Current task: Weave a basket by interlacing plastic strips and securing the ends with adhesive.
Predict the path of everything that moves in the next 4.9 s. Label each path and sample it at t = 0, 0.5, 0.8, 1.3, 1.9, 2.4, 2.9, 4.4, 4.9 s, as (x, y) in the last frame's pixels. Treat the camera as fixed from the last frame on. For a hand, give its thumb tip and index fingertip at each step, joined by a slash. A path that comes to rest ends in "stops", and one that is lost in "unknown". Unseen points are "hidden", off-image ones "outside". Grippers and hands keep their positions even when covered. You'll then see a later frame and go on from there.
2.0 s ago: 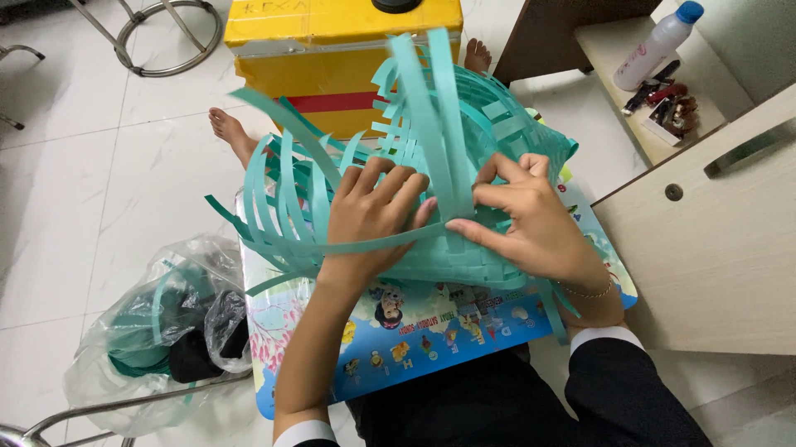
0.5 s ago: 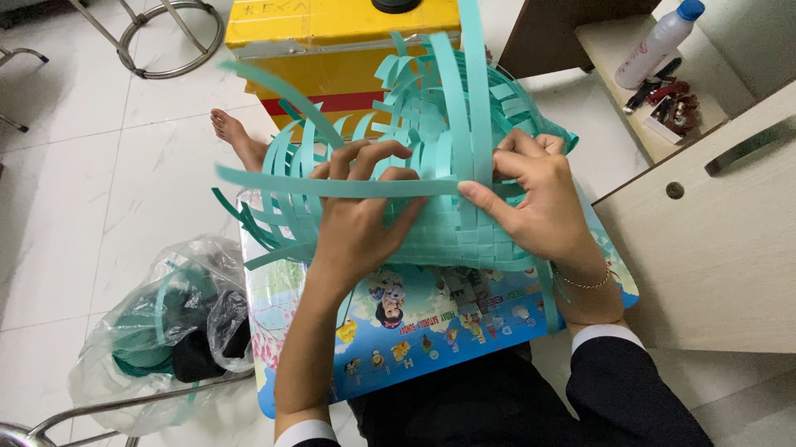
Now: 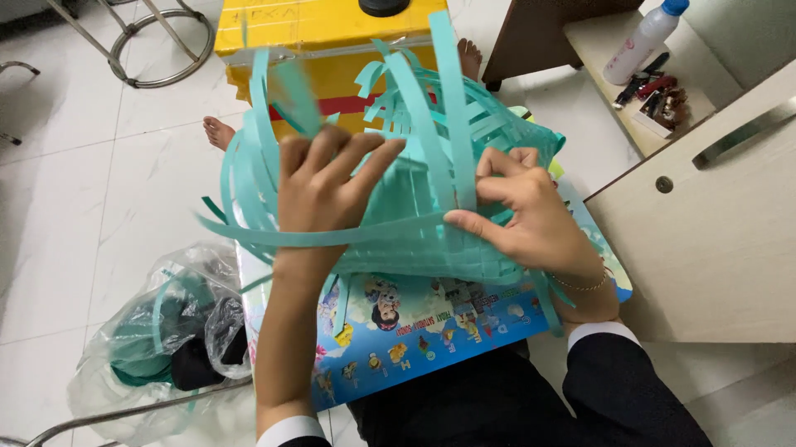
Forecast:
teal woven plastic-strip basket: (417, 192) (416, 204) (419, 211) (421, 193) (420, 192) (423, 187) (419, 187) (429, 181) (433, 177)
left hand: (364, 141)/(393, 150) (405, 149)/(406, 164) (429, 160)/(436, 168) (343, 136)/(358, 119) (423, 258)/(421, 225) (448, 208)/(435, 156) (431, 202)/(428, 170) (428, 188)/(430, 188) (434, 191)/(433, 191)
right hand: (448, 214)/(487, 222) (446, 229)/(488, 235) (451, 232)/(490, 237) (450, 208)/(476, 212) (452, 203)/(500, 210) (456, 191)/(495, 205) (460, 189)/(484, 201) (479, 189)/(486, 172) (484, 187)/(478, 175)

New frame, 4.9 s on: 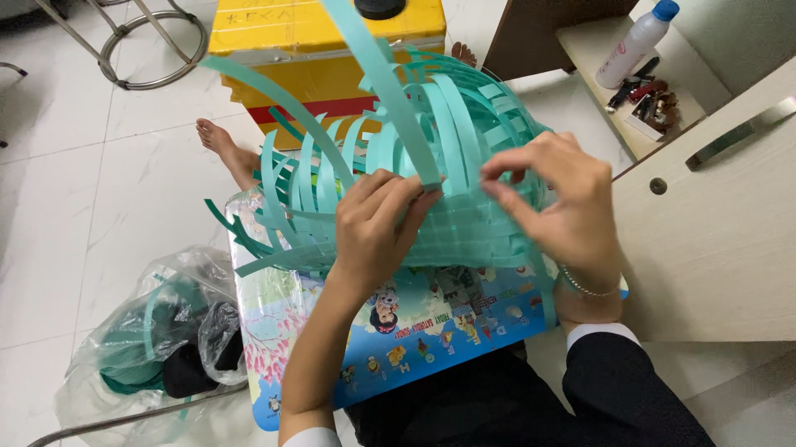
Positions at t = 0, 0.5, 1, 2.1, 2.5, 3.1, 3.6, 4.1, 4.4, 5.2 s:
teal woven plastic-strip basket: (433, 174) (415, 178) (422, 177) (435, 170) (433, 170) (434, 167) (437, 165) stops
left hand: (433, 188)/(433, 188) (440, 206)/(435, 192) (442, 238)/(415, 241) (443, 188)/(441, 158) (451, 195)/(418, 184) (445, 195)/(439, 202) (452, 216)/(449, 222) (434, 239)/(458, 233) (440, 203)/(433, 221) (441, 195)/(424, 205)
right hand: (483, 183)/(477, 171) (437, 223)/(441, 175) (449, 204)/(453, 183) (473, 175)/(485, 177) (472, 180)/(488, 185) (470, 195)/(482, 192) (480, 203)/(493, 196) (484, 181)/(505, 169) (485, 178)/(495, 164) (460, 220)/(460, 182)

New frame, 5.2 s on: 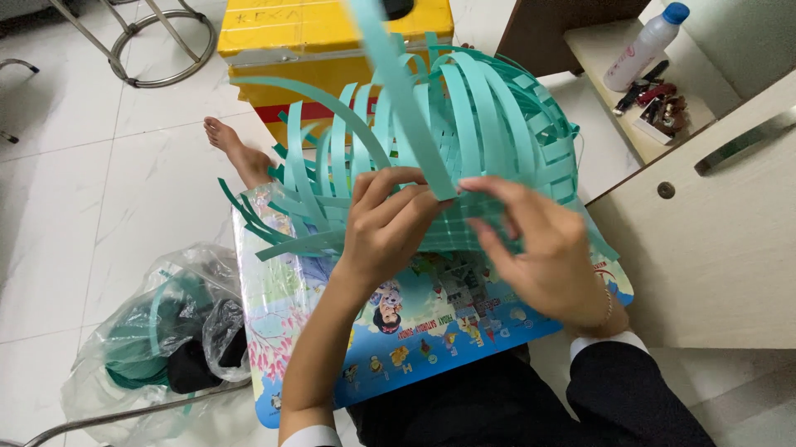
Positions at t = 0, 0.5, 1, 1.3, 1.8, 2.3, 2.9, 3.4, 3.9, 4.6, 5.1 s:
teal woven plastic-strip basket: (442, 161) (438, 164) (444, 160) (449, 157) (456, 154) (459, 152) (458, 154) (459, 151) (462, 150) (458, 150) (451, 152)
left hand: (448, 196)/(431, 207) (448, 206)/(457, 219) (411, 201)/(400, 205) (434, 193)/(408, 183) (431, 204)/(417, 191) (436, 209)/(432, 197) (443, 190)/(426, 187) (443, 199)/(434, 201) (441, 183)/(447, 189) (444, 196)/(452, 188) (417, 181)/(409, 177)
right hand: (467, 222)/(468, 184) (463, 216)/(450, 181) (457, 198)/(466, 171) (475, 186)/(472, 168) (484, 181)/(481, 171) (469, 198)/(491, 164) (473, 176)/(485, 182) (479, 167)/(495, 182) (472, 186)/(492, 181) (451, 206)/(481, 147) (451, 202)/(474, 146)

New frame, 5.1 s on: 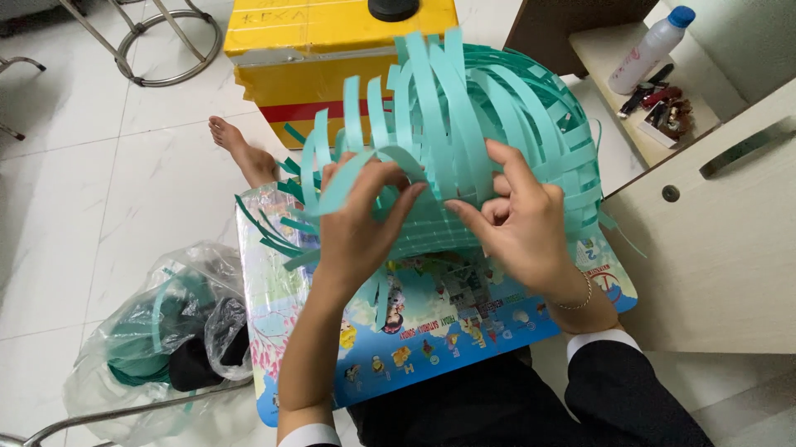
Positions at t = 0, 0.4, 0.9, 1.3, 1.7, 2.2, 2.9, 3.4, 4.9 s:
left hand: (423, 183)/(415, 178) (399, 180)/(402, 172) (403, 192)/(411, 179) (410, 207)/(412, 178) (411, 207)/(418, 212) (410, 204)/(422, 205) (418, 183)/(407, 183) (427, 190)/(418, 193) (428, 192)/(429, 188)
right hand: (456, 204)/(480, 149) (453, 204)/(477, 148) (460, 202)/(486, 148) (480, 188)/(490, 146) (482, 187)/(485, 146) (440, 221)/(490, 138) (454, 204)/(500, 136) (475, 183)/(538, 120) (472, 181)/(515, 203)

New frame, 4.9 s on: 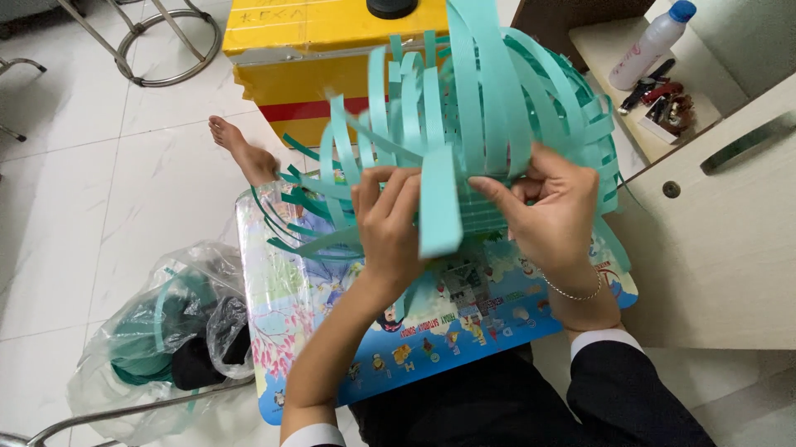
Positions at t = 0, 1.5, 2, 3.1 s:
left hand: (427, 189)/(428, 185) (413, 182)/(393, 207) (447, 194)/(431, 150) (437, 197)/(435, 161)
right hand: (472, 177)/(516, 199) (490, 161)/(493, 150) (496, 168)/(499, 173) (463, 181)/(478, 168)

